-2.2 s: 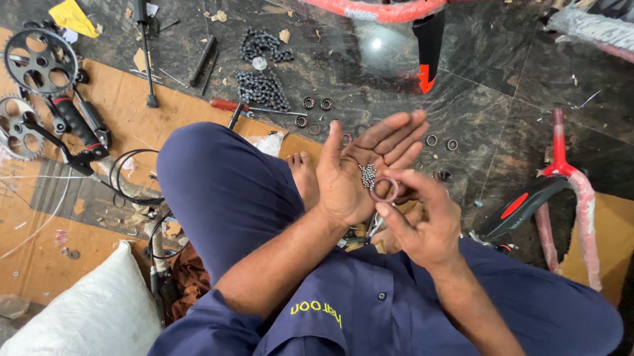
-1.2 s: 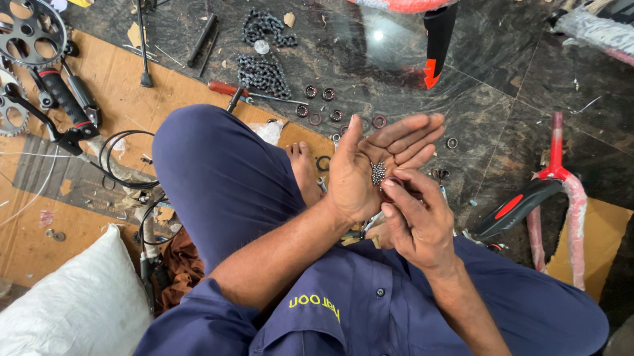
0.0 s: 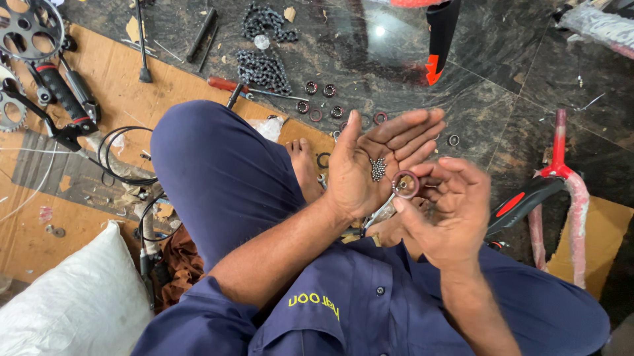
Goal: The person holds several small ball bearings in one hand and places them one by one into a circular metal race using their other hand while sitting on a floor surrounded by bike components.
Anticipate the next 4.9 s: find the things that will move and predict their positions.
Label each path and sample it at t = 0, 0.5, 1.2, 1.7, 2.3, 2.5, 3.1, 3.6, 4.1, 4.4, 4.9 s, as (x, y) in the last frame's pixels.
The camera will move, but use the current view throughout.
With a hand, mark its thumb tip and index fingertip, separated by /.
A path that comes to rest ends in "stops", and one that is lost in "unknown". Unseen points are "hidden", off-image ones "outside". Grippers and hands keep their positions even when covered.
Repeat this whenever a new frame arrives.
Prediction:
greased circular metal bearing race: (405, 184) (391, 181) (394, 185) (394, 187) (396, 187) (396, 186) (396, 186) (402, 187) (391, 183) (395, 190) (393, 189)
right hand: (397, 201)/(444, 160) (386, 198)/(427, 161) (387, 200)/(383, 184) (388, 199)/(393, 177) (387, 199)/(389, 177) (386, 199)/(388, 177) (383, 206)/(420, 172) (392, 203)/(442, 157) (386, 200)/(431, 154) (390, 202)/(389, 185) (388, 201)/(393, 180)

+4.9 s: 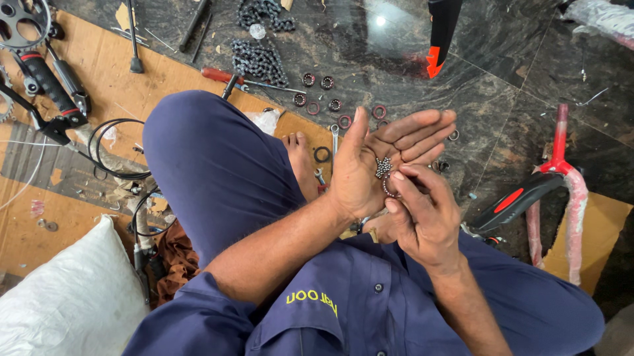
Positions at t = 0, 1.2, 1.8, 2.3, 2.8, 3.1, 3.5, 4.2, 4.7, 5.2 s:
right hand: (389, 197)/(395, 176) (400, 200)/(438, 161) (385, 199)/(392, 179) (385, 198)/(390, 179) (383, 202)/(398, 174) (391, 198)/(423, 157) (399, 199)/(440, 157) (387, 199)/(389, 183) (388, 197)/(394, 175) (384, 201)/(418, 165)

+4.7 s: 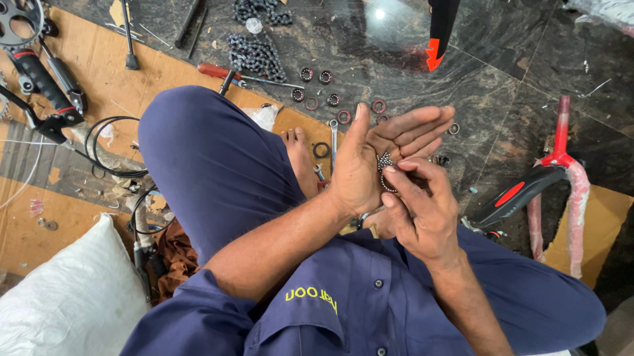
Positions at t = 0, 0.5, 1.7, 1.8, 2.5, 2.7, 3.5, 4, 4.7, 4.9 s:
left hand: (359, 103)/(435, 108) (354, 101)/(434, 105) (354, 101)/(433, 109) (354, 101)/(433, 109) (353, 102)/(430, 110) (351, 101)/(430, 111) (336, 100)/(431, 104) stops
right hand: (387, 192)/(393, 170) (382, 196)/(417, 159) (386, 190)/(389, 172) (386, 189)/(390, 172) (385, 189)/(396, 166) (384, 191)/(395, 164) (391, 194)/(439, 148) (387, 193)/(431, 148) (383, 195)/(396, 169) (382, 195)/(392, 168)

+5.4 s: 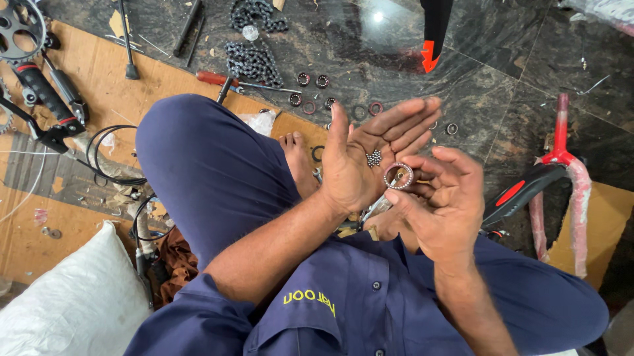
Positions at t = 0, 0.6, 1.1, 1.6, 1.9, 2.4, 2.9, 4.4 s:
greased circular metal bearing race: (398, 176) (385, 177) (385, 179) (382, 178) (381, 177) (384, 176) (397, 178) (398, 177)
left hand: (331, 103)/(419, 107) (334, 104)/(422, 109) (338, 108)/(424, 112) (339, 108)/(423, 112) (339, 108)/(423, 112) (339, 107)/(423, 112) (337, 106)/(422, 105) (343, 108)/(428, 115)
right hand: (389, 195)/(436, 151) (379, 192)/(388, 172) (378, 192)/(384, 173) (376, 192)/(387, 167) (377, 191)/(384, 164) (376, 194)/(387, 161) (389, 194)/(433, 151) (391, 191)/(389, 173)

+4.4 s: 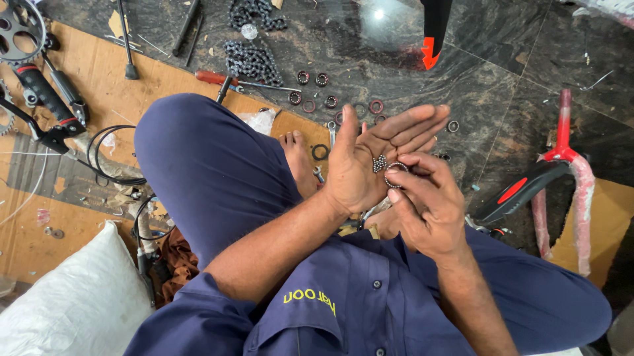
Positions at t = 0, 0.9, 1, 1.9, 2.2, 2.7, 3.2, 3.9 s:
greased circular metal bearing race: (397, 175) (463, 151) (476, 134) (465, 157) (460, 156) (458, 148) stops
greased circular metal bearing race: (308, 106) (308, 106) (308, 106) (308, 106) (308, 106) (308, 106) (309, 105) (353, 92)
left hand: (343, 105)/(429, 111) (389, 128)/(417, 117) (400, 135)/(422, 115) (428, 162)/(458, 176) (428, 169)/(453, 180) (418, 164)/(441, 168) (411, 152)/(441, 153) (423, 161)/(455, 165)
right hand: (391, 189)/(389, 171) (441, 175)/(503, 139) (459, 153)/(513, 129) (454, 155)/(481, 151) (453, 158)/(479, 152) (313, 131)/(315, 107) (308, 124)/(303, 111) (360, 113)/(370, 87)

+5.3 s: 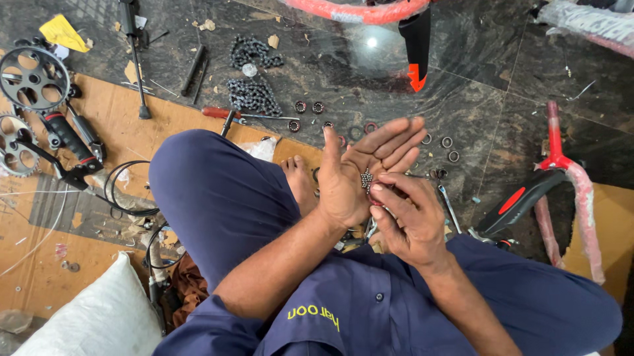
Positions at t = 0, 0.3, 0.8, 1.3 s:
right hand: (374, 207)/(380, 189) (372, 208)/(377, 187) (369, 208)/(381, 181) (377, 209)/(412, 166)

